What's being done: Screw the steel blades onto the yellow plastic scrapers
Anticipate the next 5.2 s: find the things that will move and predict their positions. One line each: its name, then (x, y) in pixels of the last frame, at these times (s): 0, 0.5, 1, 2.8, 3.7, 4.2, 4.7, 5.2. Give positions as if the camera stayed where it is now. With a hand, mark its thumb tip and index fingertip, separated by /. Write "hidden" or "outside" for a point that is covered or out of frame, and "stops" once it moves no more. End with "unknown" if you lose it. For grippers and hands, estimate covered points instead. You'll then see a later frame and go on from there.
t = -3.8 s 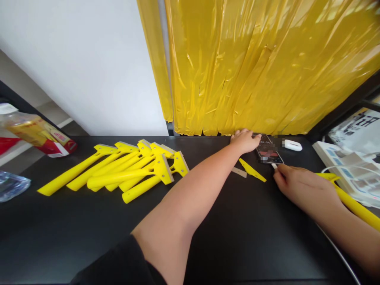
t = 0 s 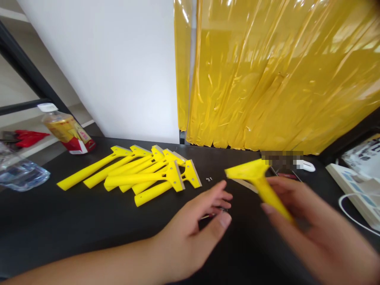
yellow plastic scraper handle: (265, 190) (186, 212) (188, 216) (180, 228) (179, 232) (180, 229) (179, 225) hidden
steel blade: (246, 184) (238, 180) (229, 181) (216, 195) (209, 177) (219, 195) (218, 192) (216, 191)
yellow plastic clamp plate: (260, 184) (260, 184) hidden hidden (215, 198) (213, 202) (211, 196) hidden
left hand: (230, 224)/(232, 188) (199, 175)/(203, 195) (215, 188)/(211, 198) (215, 190)/(208, 210) (215, 187)/(208, 211) (217, 191)/(209, 209) (214, 199)/(207, 206) (199, 204)/(203, 209)
right hand: (264, 213)/(260, 186) (244, 178)/(243, 179) (226, 178)/(223, 177) unknown

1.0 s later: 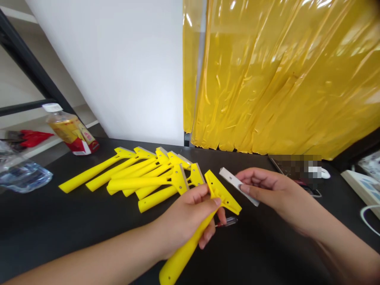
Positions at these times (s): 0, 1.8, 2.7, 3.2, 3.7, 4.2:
yellow plastic scraper handle: (199, 227) (189, 240) (189, 245) (190, 241) (189, 236) hidden
steel blade: (239, 186) (226, 203) (218, 184) (229, 203) (228, 199) (226, 199)
left hand: (226, 195)/(222, 206) (226, 197)/(219, 220) (227, 194)/(219, 221) (230, 200)/(220, 218) (226, 207)/(217, 215) (207, 212)/(212, 217)

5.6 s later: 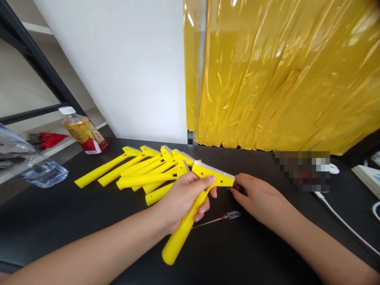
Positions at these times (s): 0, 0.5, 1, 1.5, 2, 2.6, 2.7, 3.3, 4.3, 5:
yellow plastic scraper handle: (192, 211) (192, 211) (193, 215) (190, 208) (188, 208) (189, 210) (188, 212) (188, 224) (189, 216) (186, 211)
steel blade: (215, 169) (215, 170) (220, 173) (216, 169) (211, 164) (211, 167) (210, 168) (213, 174) (211, 170) (205, 166)
yellow plastic clamp plate: (213, 175) (213, 177) (217, 180) (214, 175) (209, 171) (209, 173) (208, 173) (210, 180) (208, 176) (202, 171)
small screwdriver: (218, 219) (218, 219) (218, 219) (218, 219) (218, 219) (218, 219) (218, 219) (218, 219) (218, 219) (265, 174)
small metal screw: hidden hidden hidden hidden hidden hidden (236, 174) (223, 189) (218, 182) (212, 176)
left hand: (216, 175)/(214, 194) (217, 176)/(215, 194) (220, 179)/(217, 198) (219, 177)/(210, 192) (216, 174)/(208, 191) (216, 176)/(208, 191) (216, 177)/(206, 190) (222, 186)/(209, 202) (217, 178)/(209, 191) (210, 173)/(203, 184)
right hand: (234, 189)/(234, 192) (231, 191)/(232, 193) (233, 180)/(233, 192) (236, 179)/(234, 192) (226, 181)/(226, 184) (230, 181)/(231, 183) (235, 175)/(236, 176) (228, 190)/(228, 195) (230, 187)/(233, 189) (271, 175)/(269, 169)

